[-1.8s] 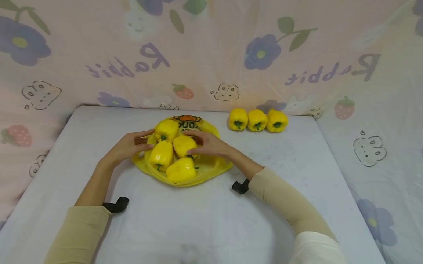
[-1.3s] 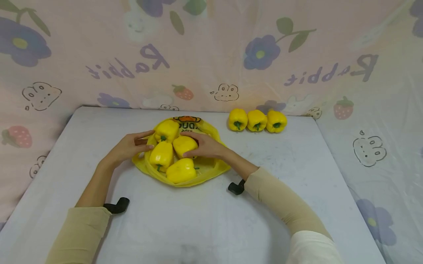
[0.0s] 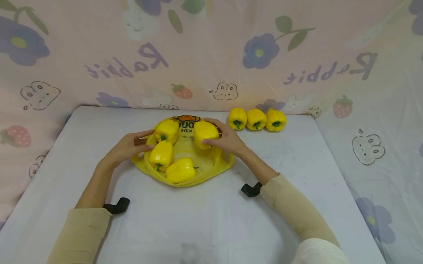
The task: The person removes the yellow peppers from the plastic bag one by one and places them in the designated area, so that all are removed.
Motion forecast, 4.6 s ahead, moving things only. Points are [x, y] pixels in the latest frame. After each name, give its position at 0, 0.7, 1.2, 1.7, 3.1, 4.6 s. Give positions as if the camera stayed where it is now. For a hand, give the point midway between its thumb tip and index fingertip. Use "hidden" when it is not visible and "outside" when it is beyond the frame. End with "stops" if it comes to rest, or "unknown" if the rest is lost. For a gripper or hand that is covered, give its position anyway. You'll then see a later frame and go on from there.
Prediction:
yellow bell pepper: [206, 134] [224, 133] [234, 134] [240, 136] [240, 137] [244, 137]
right hand: [204, 129] [223, 128] [234, 130] [241, 132] [242, 131] [213, 141]

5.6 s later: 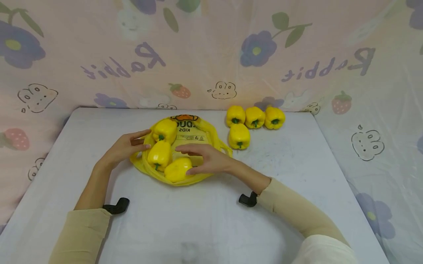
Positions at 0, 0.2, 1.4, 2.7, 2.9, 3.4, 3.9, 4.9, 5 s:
yellow bell pepper: [178, 170] [178, 170] [186, 169] [209, 141] [215, 137] [231, 129] [243, 124] [262, 127] [263, 129]
right hand: [182, 162] [179, 165] [182, 171] [206, 139] [212, 136] [229, 125] [242, 120] [264, 119] [265, 121]

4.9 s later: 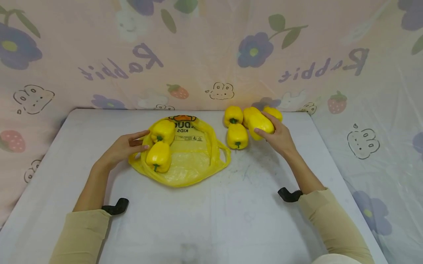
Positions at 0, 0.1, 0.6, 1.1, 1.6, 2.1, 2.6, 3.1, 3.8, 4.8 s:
yellow bell pepper: [260, 127] [261, 128] [259, 134] stops
right hand: [261, 119] [263, 121] [261, 127] [260, 130] [260, 130] [261, 124] [250, 121] [226, 120] [200, 121] [177, 126]

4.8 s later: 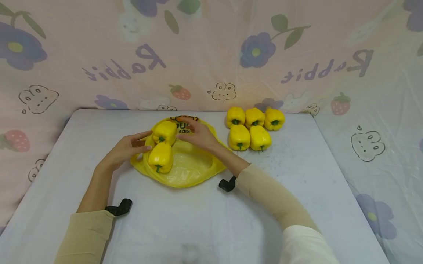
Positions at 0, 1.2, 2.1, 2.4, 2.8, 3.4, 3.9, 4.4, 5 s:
yellow bell pepper: [165, 133] [164, 132] [171, 126] [174, 124] [182, 122] [198, 121] [211, 121] [225, 120] [242, 119]
right hand: [179, 127] [168, 128] [175, 122] [178, 120] [186, 118] [202, 117] [215, 117] [230, 117] [248, 115]

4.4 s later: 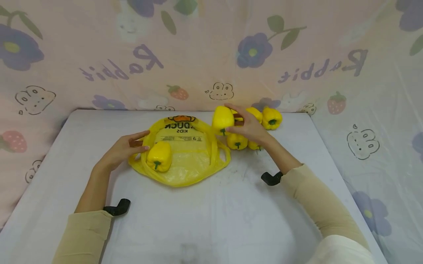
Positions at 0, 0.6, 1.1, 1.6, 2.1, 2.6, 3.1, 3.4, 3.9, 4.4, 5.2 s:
yellow bell pepper: [223, 120] [240, 118] [254, 117] [267, 117] [278, 122] [279, 128] [280, 132] [279, 134] stops
right hand: [227, 116] [245, 114] [259, 112] [274, 112] [285, 116] [288, 122] [288, 127] unknown

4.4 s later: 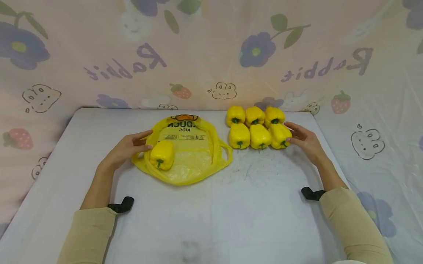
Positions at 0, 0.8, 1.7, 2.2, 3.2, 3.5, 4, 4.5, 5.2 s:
yellow bell pepper: [162, 155] [162, 155] [162, 155] [162, 155] [162, 155] [162, 155] [162, 154] [164, 153] [176, 146]
right hand: [289, 130] [271, 116] [225, 120] [207, 127] [177, 140] [169, 144] [162, 148] [163, 147] [175, 141]

